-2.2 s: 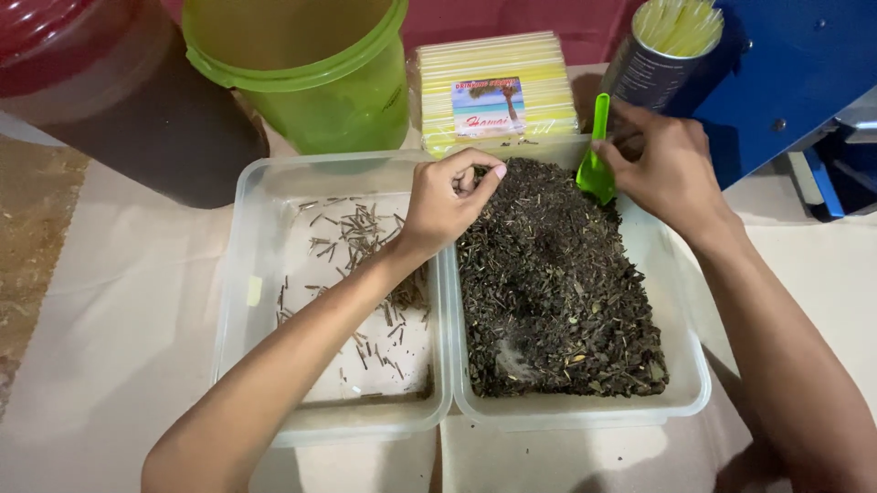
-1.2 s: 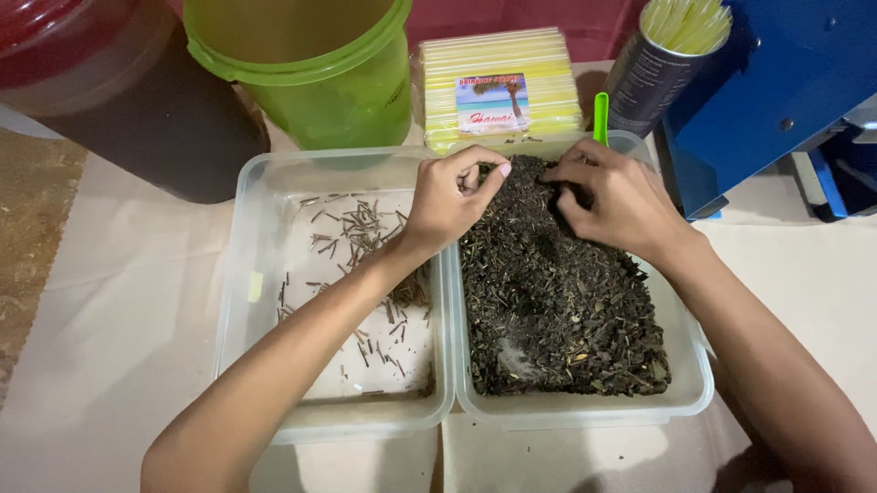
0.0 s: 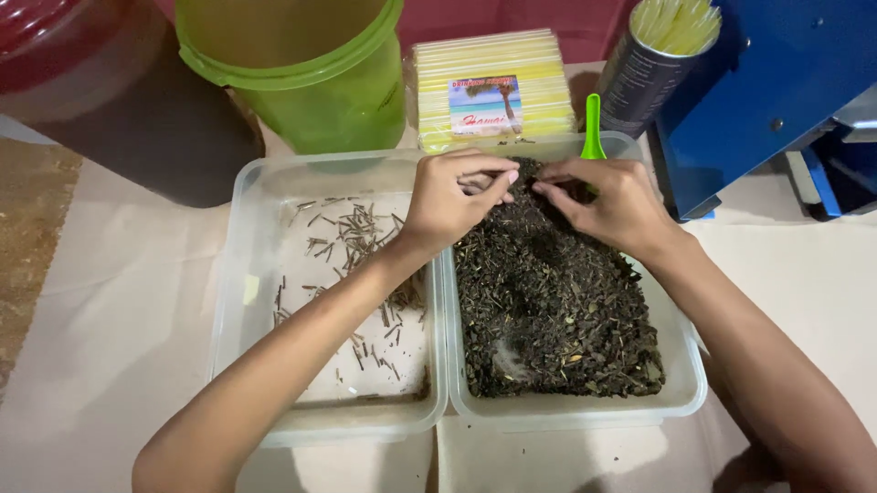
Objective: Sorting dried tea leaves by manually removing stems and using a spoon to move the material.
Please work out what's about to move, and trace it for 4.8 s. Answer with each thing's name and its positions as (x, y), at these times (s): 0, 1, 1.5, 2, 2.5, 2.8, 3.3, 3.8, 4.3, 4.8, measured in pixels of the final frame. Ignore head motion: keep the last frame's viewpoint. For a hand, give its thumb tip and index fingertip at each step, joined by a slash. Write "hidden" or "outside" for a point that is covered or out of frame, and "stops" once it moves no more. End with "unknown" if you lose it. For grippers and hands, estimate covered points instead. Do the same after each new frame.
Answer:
left hand: (509, 178)/(520, 167) (517, 203)/(530, 190) (517, 195)/(522, 184) (524, 202)/(527, 193) (525, 205)/(530, 195) (521, 204)/(527, 195) (516, 208)/(524, 201) (505, 185)/(514, 177) stops
right hand: (549, 187)/(539, 173) (535, 204)/(528, 199) (535, 207)/(531, 192) (524, 223)/(524, 212) (532, 214)/(526, 208) (535, 206)/(530, 197) (535, 202)/(531, 195) (548, 179)/(540, 167) (556, 200)/(550, 190) (548, 216)/(547, 206)

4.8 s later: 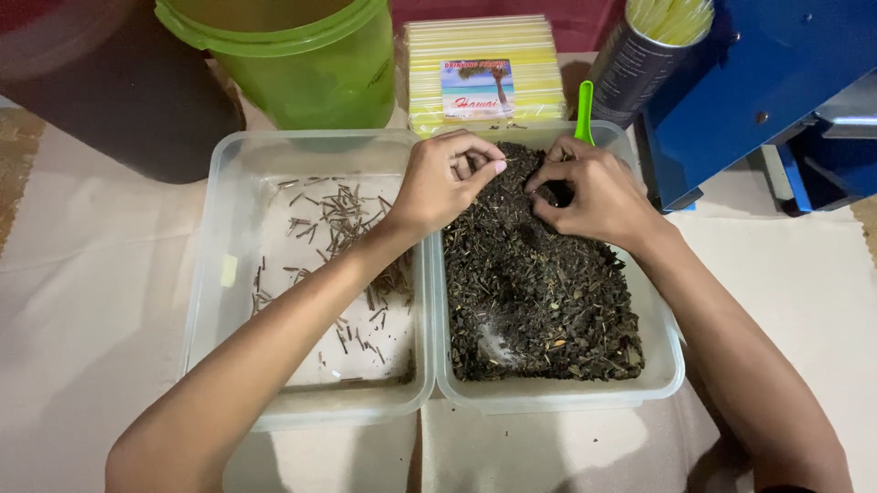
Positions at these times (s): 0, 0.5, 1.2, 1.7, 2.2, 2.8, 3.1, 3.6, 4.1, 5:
left hand: (497, 168)/(501, 160) (494, 171)/(501, 161) (489, 157)/(494, 144) (494, 158)/(498, 150) (496, 164)/(502, 155) stops
right hand: (537, 203)/(535, 193) (537, 179)/(525, 167) (510, 214)/(499, 195) (519, 201)/(508, 193) (526, 191)/(519, 183) (519, 209)/(507, 203) (514, 223)/(503, 222) (516, 218)/(508, 210) (582, 134)/(561, 119) (563, 158)/(587, 153)

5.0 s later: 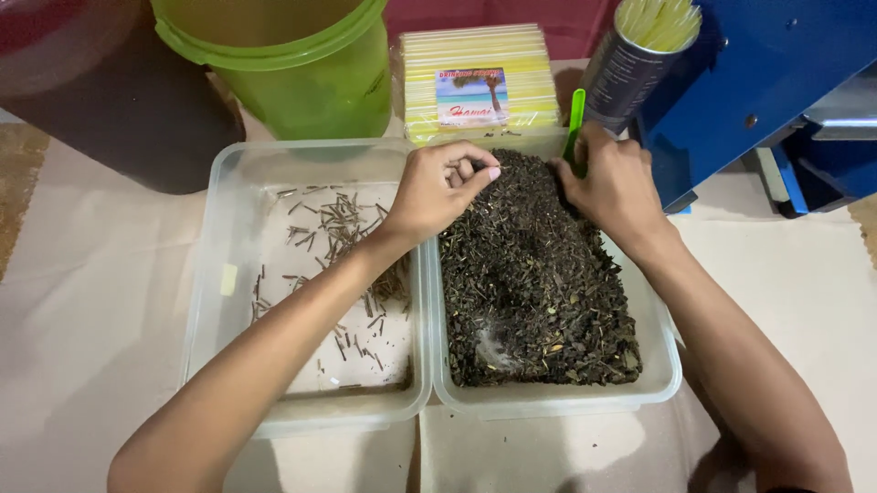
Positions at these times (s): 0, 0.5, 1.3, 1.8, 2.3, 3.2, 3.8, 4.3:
green plastic spoon: (573, 138) (558, 145) (529, 170) (569, 174) (584, 175) (564, 185) (523, 261) (505, 323)
right hand: (559, 164)/(582, 158) (557, 168)/(561, 122) (541, 175)/(538, 162) (570, 183)/(568, 171) (585, 159)/(596, 163) (560, 165)/(555, 121) (538, 248)/(535, 247) (522, 323)/(505, 309)

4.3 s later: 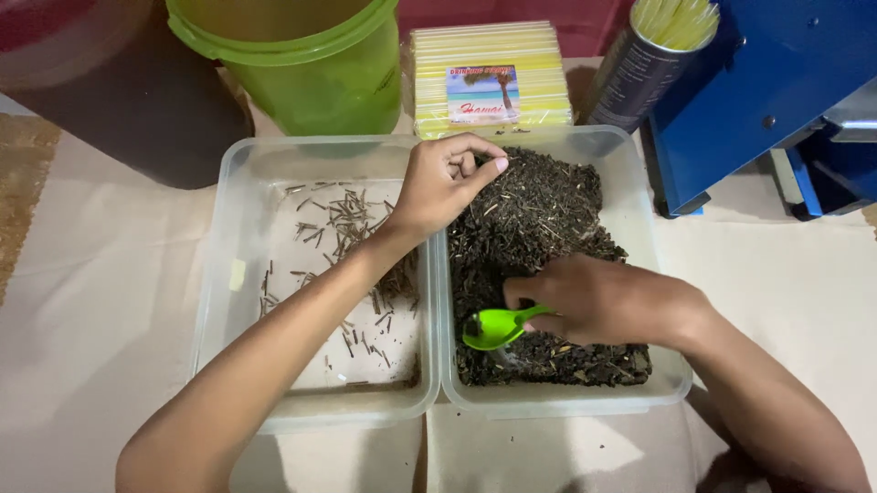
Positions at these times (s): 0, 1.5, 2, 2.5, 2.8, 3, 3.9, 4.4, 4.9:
green plastic spoon: (513, 323) (572, 176) (616, 159) (596, 153) (601, 143) stops
left hand: (501, 163)/(503, 155) (495, 151)/(493, 150) (499, 157)/(499, 153) (499, 156)/(500, 152) (499, 157)/(498, 154) (494, 157)/(499, 150) (502, 174)/(509, 165) (506, 187)/(513, 175) (504, 190)/(510, 179)
right hand: (530, 324)/(513, 310) (590, 193)/(586, 186) (649, 163)/(638, 148) (607, 159)/(585, 106) (534, 222)/(533, 208) (524, 237)/(527, 220) (545, 180)/(534, 171) (531, 182)/(522, 171) (524, 188)/(516, 179)

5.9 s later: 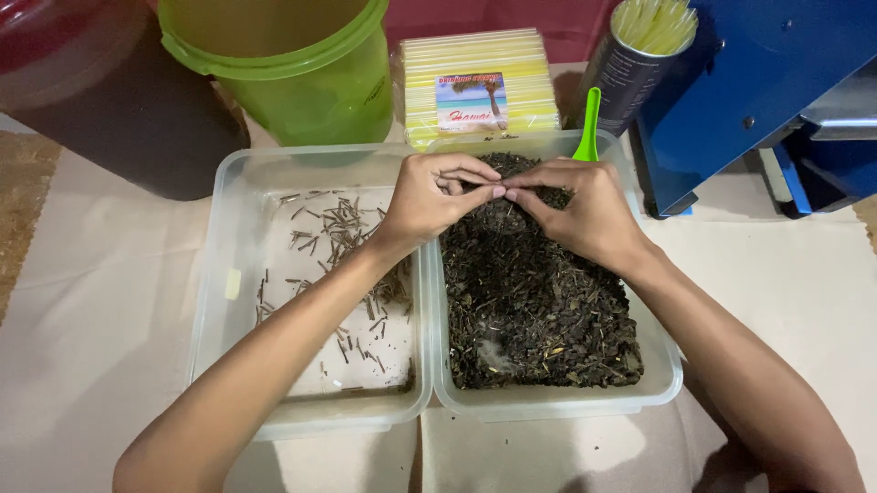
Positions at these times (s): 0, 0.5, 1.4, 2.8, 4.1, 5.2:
green plastic spoon: (586, 147) (586, 147) (586, 147) (586, 147) (586, 147) (579, 167)
left hand: (494, 189)/(500, 173) (501, 186)/(508, 179) (498, 186)/(502, 177) (497, 185)/(503, 173) (454, 164)/(462, 152) (480, 235)/(491, 168)
right hand: (510, 195)/(502, 188) (514, 187)/(503, 181) (516, 188)/(512, 180) (518, 189)/(510, 185) (465, 178)/(462, 174) (553, 147)/(579, 131)

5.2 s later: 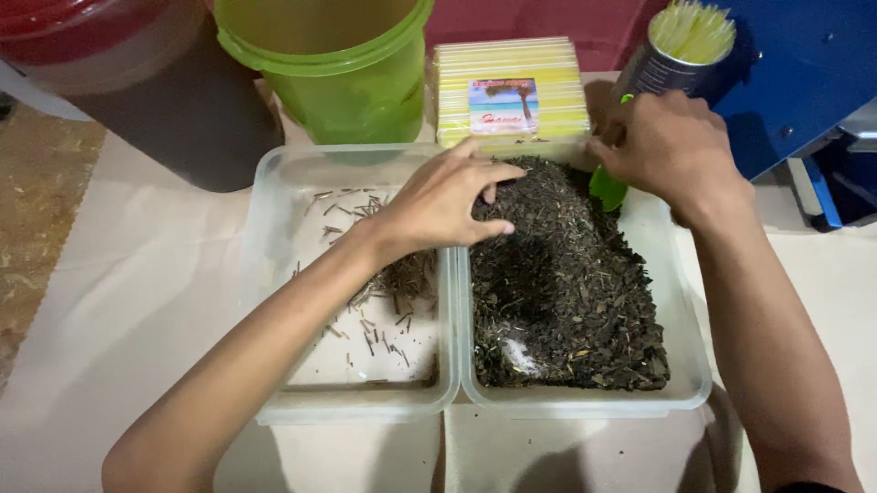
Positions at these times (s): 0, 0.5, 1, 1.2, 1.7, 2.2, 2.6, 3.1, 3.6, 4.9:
green plastic spoon: (611, 171) (609, 165) (610, 165) (614, 166) (617, 186) (606, 225) (595, 259) (563, 268) (533, 257) (582, 208)
left hand: (511, 234)/(524, 169) (477, 234)/(463, 217) (511, 188)/(518, 188) (512, 180)/(530, 160) (553, 220)/(531, 215) (556, 207)/(538, 201) (524, 187)/(533, 173) (506, 178)/(515, 167) (511, 212)/(522, 209) (495, 196)/(505, 184)
right hand: (586, 151)/(612, 136) (605, 158)/(634, 134) (612, 149)/(626, 132) (626, 148)/(639, 152) (619, 165)/(651, 162) (589, 211)/(638, 214) (596, 272)/(624, 264) (580, 274)/(569, 273) (556, 255)/(528, 250) (605, 204)/(595, 215)

